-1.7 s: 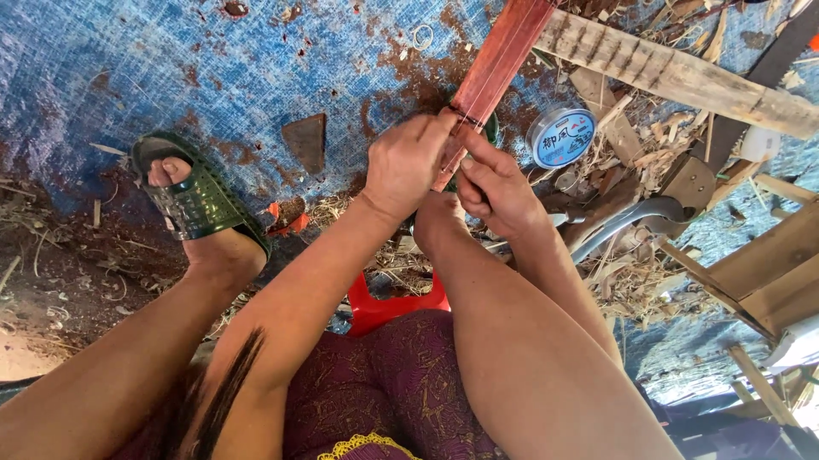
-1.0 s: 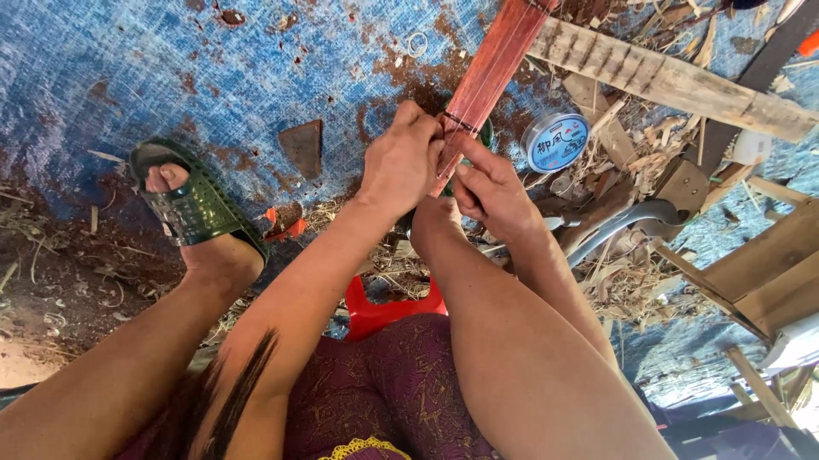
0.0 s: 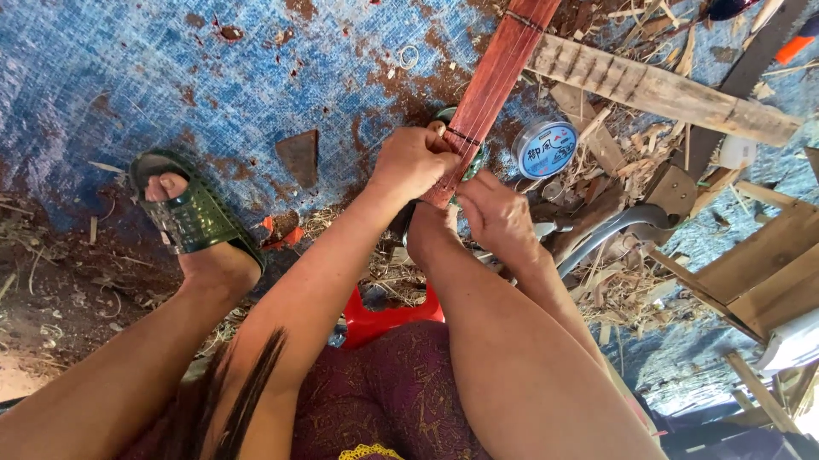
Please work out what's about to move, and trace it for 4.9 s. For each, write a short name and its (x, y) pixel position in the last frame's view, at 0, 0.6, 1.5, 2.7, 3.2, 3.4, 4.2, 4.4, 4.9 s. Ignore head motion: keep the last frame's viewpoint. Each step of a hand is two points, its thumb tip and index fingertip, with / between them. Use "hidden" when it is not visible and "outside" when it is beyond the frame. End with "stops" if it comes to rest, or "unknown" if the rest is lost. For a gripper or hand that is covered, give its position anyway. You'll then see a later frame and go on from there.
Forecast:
red-necked wooden lute: (493, 80) (491, 82) (660, 65) (702, 44) (696, 47) (702, 49) (691, 66) (685, 58) (553, 37)
left hand: (457, 160)/(453, 158) (457, 161)/(445, 156) (657, 156)/(630, 166) (687, 167)/(652, 167) (687, 158)/(643, 168) (687, 161)/(654, 167) (677, 144)/(669, 155) (659, 144)/(650, 155) (482, 113)/(466, 96)
right hand: (456, 193)/(457, 196) (473, 222)/(463, 229) (648, 303)/(623, 301) (648, 308)/(648, 299) outside/(734, 437) (614, 326)/(631, 307) (620, 326)/(593, 326) (611, 328)/(581, 327) (522, 240)/(506, 236)

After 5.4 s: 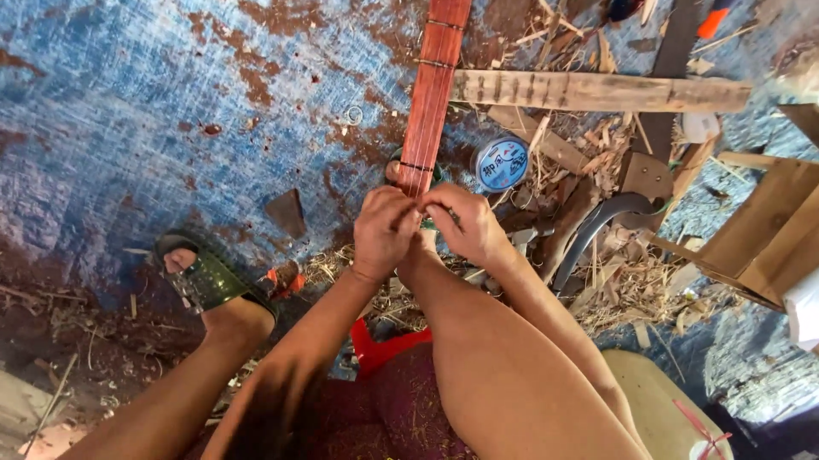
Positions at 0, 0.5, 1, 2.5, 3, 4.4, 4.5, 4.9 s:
red-necked wooden lute: (433, 92) (431, 90) (438, 90) (433, 100) (436, 99) (423, 105) stops
left hand: (414, 211)/(415, 197) (410, 202)/(411, 193) (406, 199)/(408, 197) (415, 204)/(413, 194) (411, 194)/(416, 186) (403, 187)/(404, 180) (403, 187)/(404, 181) (397, 183)/(401, 178)
right hand: (432, 204)/(421, 202) (418, 195)/(412, 190) (418, 221)/(413, 193) (429, 191)/(419, 185) (424, 193)/(419, 189) (417, 185)/(412, 172) (420, 183)/(414, 168) (414, 191)/(407, 169)

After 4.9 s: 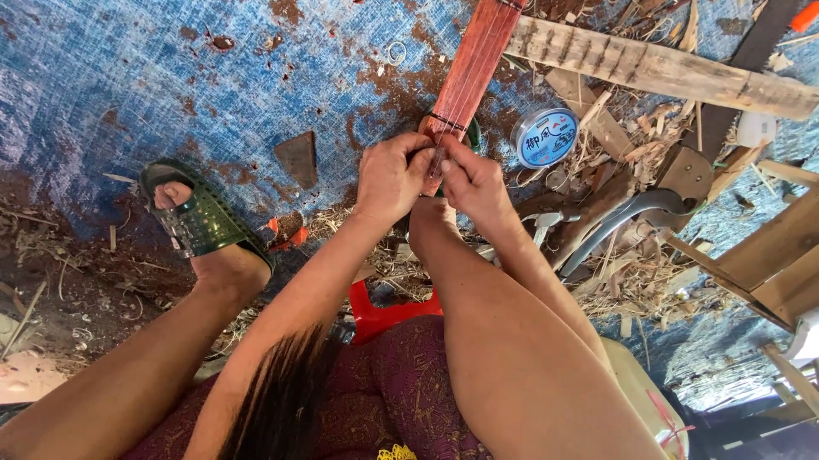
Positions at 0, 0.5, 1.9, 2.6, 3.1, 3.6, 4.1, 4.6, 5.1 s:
left hand: (428, 153)/(433, 147) (433, 154)/(432, 153) (426, 149)/(424, 147) (418, 137)/(420, 127) (423, 137)/(426, 141) (425, 135)/(418, 140) (427, 134)/(414, 137) stops
right hand: (447, 165)/(441, 138) (456, 154)/(449, 133) (440, 161)/(436, 135) (436, 145)/(423, 136) (436, 147)/(435, 137) (429, 138)/(427, 136) (435, 137)/(432, 139) (434, 131)/(430, 134) (437, 131)/(434, 141)

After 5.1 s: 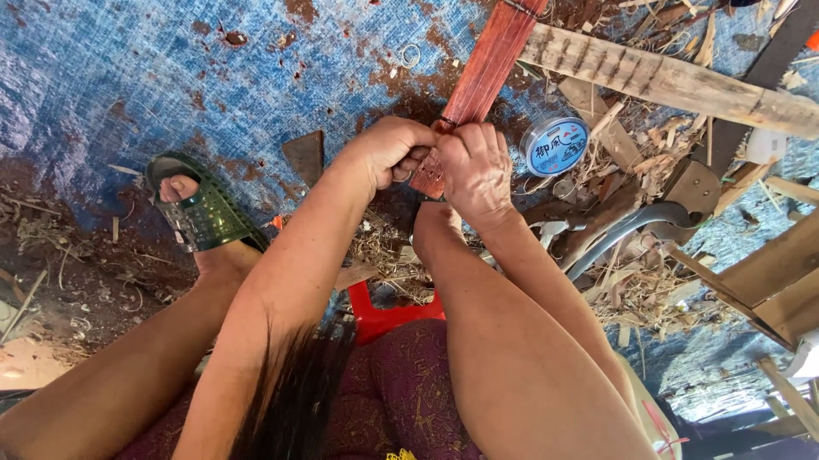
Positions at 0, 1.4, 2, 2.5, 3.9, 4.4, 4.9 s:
left hand: (436, 141)/(418, 139) (438, 139)/(427, 138) (439, 140)/(440, 144) (438, 140)/(440, 145) (423, 165)/(431, 151) (420, 164)/(422, 157) (427, 161)/(428, 157)
right hand: (447, 139)/(443, 148) (444, 136)/(444, 142) (476, 140)/(464, 143) (457, 154)/(456, 143) (444, 150)/(439, 150) (442, 158)/(440, 155) (444, 147)/(439, 146)

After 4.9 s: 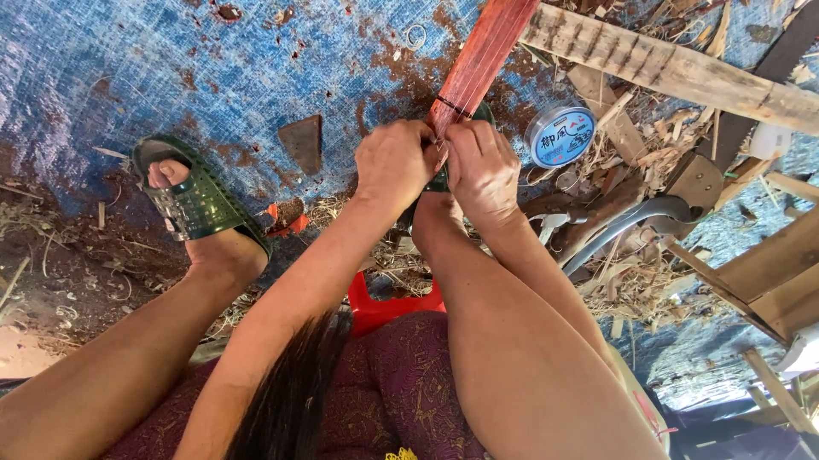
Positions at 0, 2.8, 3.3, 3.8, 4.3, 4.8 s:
left hand: (432, 149)/(433, 146) (424, 129)/(422, 117) (428, 124)/(429, 117) (416, 100)/(415, 96) (425, 131)/(424, 134) (427, 133)/(426, 138)
right hand: (452, 134)/(447, 133) (443, 128)/(431, 138) (443, 125)/(432, 134) (446, 148)/(440, 153) (447, 149)/(448, 151) (436, 147)/(434, 148)

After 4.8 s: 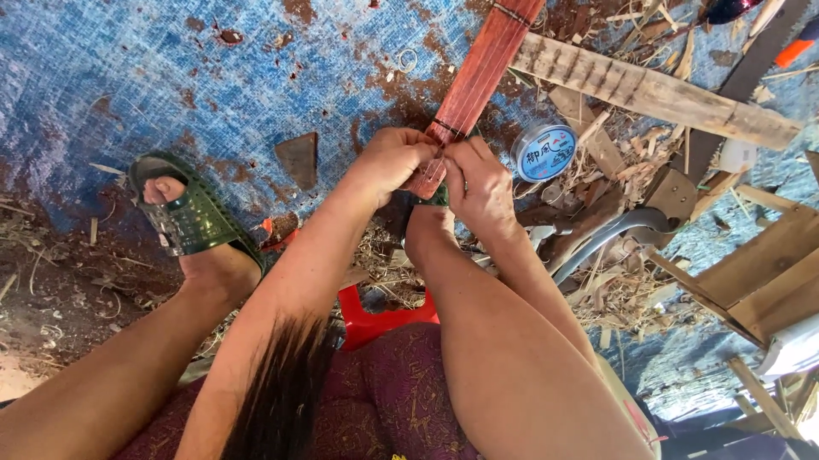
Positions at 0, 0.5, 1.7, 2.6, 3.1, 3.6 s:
red-necked wooden lute: (481, 73) (479, 75) (555, 53) (243, 49) (246, 101) (248, 108)
left hand: (433, 145)/(432, 149) (429, 144)/(419, 134) (557, 184)/(544, 171) (23, 252)/(40, 216) (69, 262)/(54, 225) outside
right hand: (445, 160)/(442, 161) (439, 223)/(431, 222) (541, 281)/(522, 280) (499, 220)/(496, 196) (513, 231)/(525, 213) (478, 159)/(529, 107)

